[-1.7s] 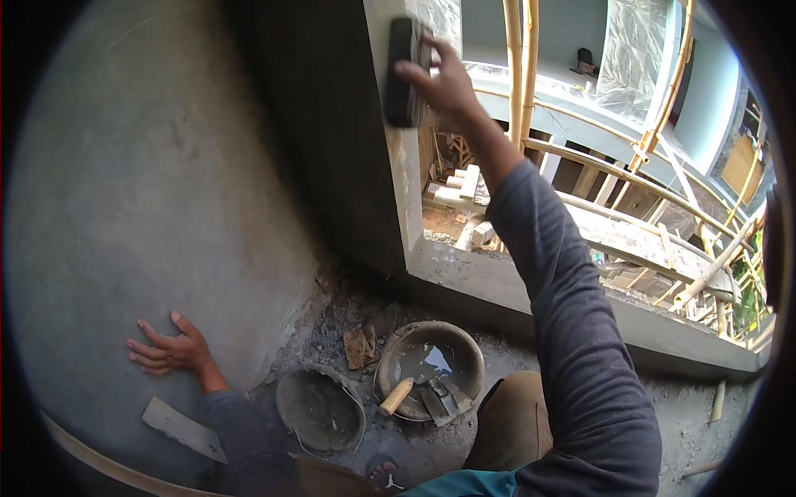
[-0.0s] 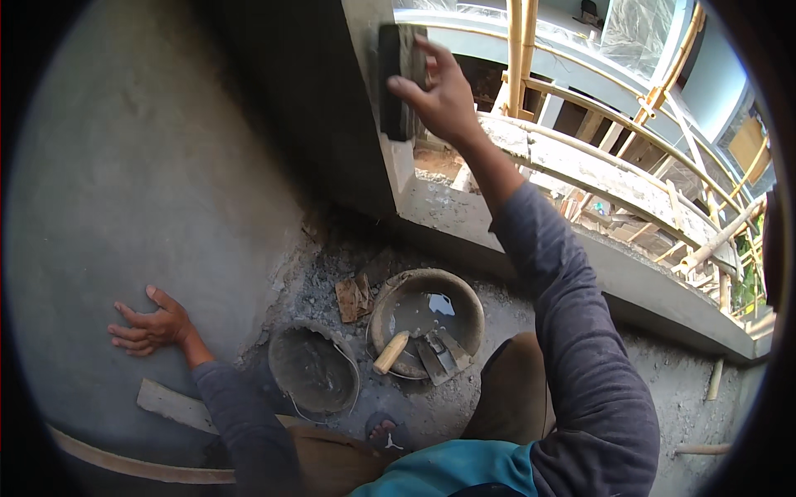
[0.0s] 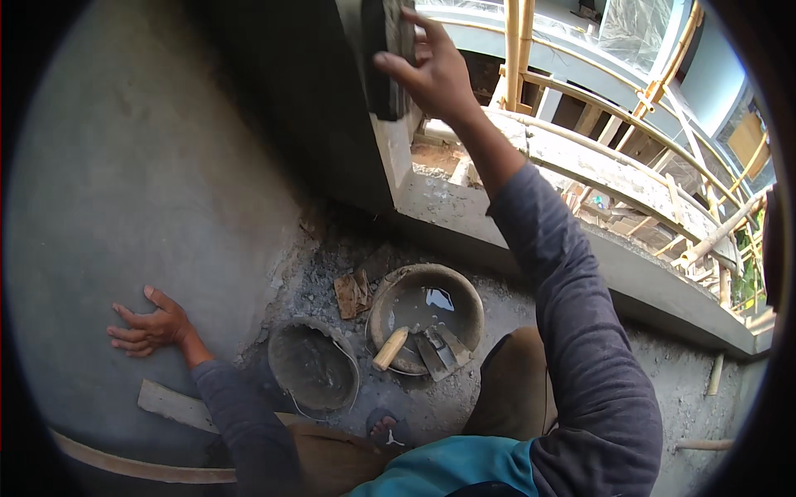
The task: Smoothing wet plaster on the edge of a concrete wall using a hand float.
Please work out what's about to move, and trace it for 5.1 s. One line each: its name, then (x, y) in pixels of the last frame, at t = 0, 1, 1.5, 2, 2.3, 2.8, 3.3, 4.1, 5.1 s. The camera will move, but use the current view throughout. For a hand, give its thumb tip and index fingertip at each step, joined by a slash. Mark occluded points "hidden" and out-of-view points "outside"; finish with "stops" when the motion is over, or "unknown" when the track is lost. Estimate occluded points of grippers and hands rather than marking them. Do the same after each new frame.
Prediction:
dark rectangular hand float: (388, 56) (401, 144) (371, 23) (387, 33) (429, 81) (422, 309) (441, 303) (408, 272) (395, 98)
right hand: (377, 63)/(405, 22) (392, 152)/(411, 113) (353, 26)/outside (374, 42)/outside (415, 75)/(437, 40) (430, 322)/(427, 299) (431, 300)/(424, 287) (420, 296)/(399, 248) (386, 100)/(410, 50)

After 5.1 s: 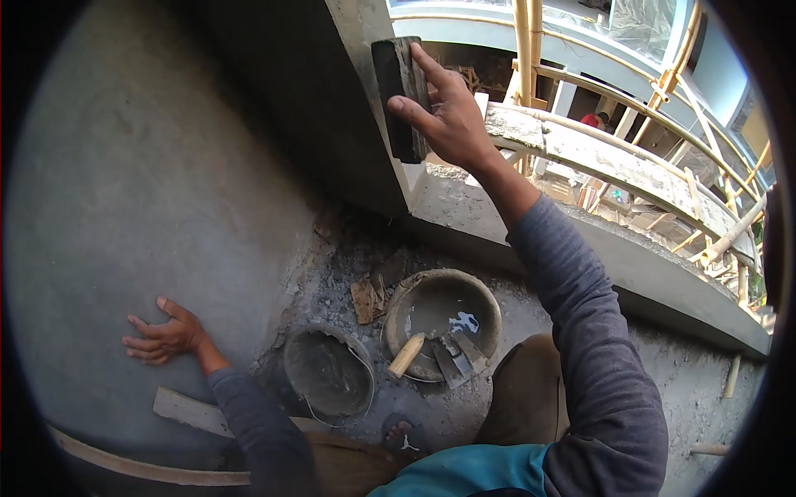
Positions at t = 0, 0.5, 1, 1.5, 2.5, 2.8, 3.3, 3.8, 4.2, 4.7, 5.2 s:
dark rectangular hand float: (402, 99) (415, 71) (414, 45) (420, 59) (412, 116) (392, 44) (429, 158) (418, 171) (400, 84) (414, 156) (414, 100)
right hand: (392, 102)/(414, 47) (398, 74)/(426, 23) (393, 43)/(431, 4) (392, 46)/(430, 4) (402, 119)/(420, 71) (382, 46)/outside (419, 162)/(430, 115) (414, 173)/(425, 126) (391, 91)/(411, 33) (409, 173)/(434, 117) (401, 109)/(424, 55)

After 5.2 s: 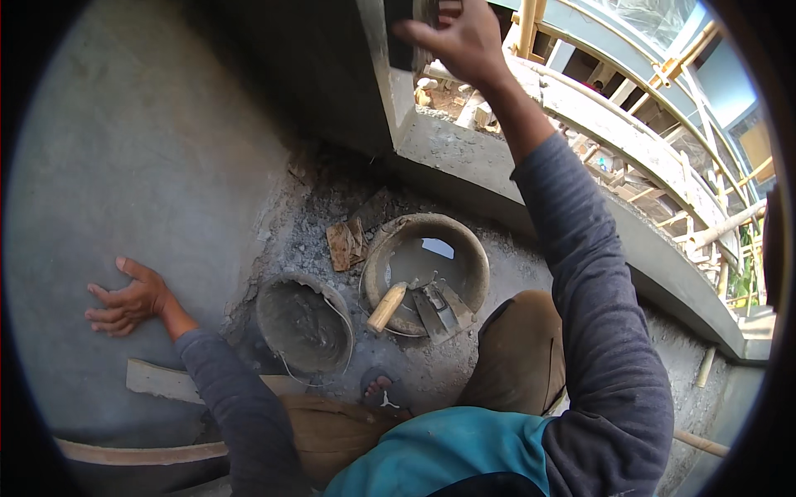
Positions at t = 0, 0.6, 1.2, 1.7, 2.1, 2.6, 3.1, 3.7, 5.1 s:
dark rectangular hand float: (410, 27) (401, 46) (391, 65) (392, 63) (395, 26) outside (430, 96) (415, 49) (445, 254)
left hand: (118, 252)/(91, 280) (121, 246)/(96, 275) (130, 245)/(105, 266) (131, 240)/(108, 258) (130, 247)/(108, 264) (128, 243)/(104, 265) (124, 250)/(99, 275) stops

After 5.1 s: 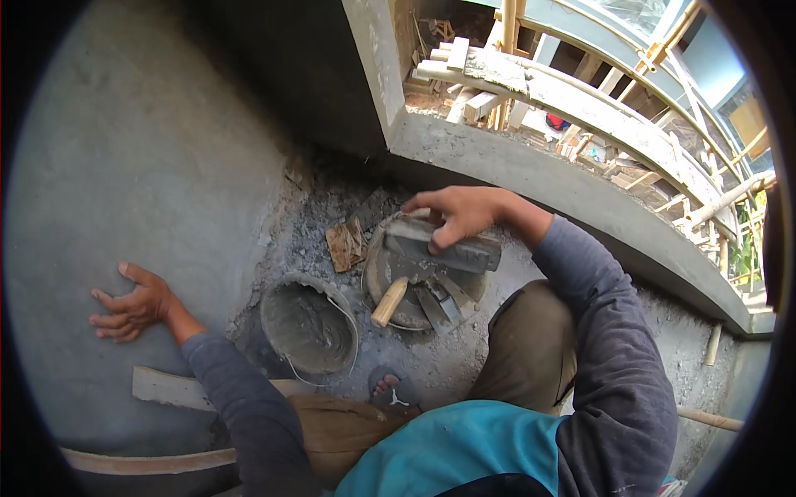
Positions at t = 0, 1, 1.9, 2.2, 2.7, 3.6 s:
dark rectangular hand float: (442, 245) (365, 18) outside (389, 56) (379, 19) (375, 74)
right hand: (433, 242)/(408, 206) (374, 32)/outside outside (386, 65)/(397, 15) (368, 21)/outside (395, 37)/(381, 41)

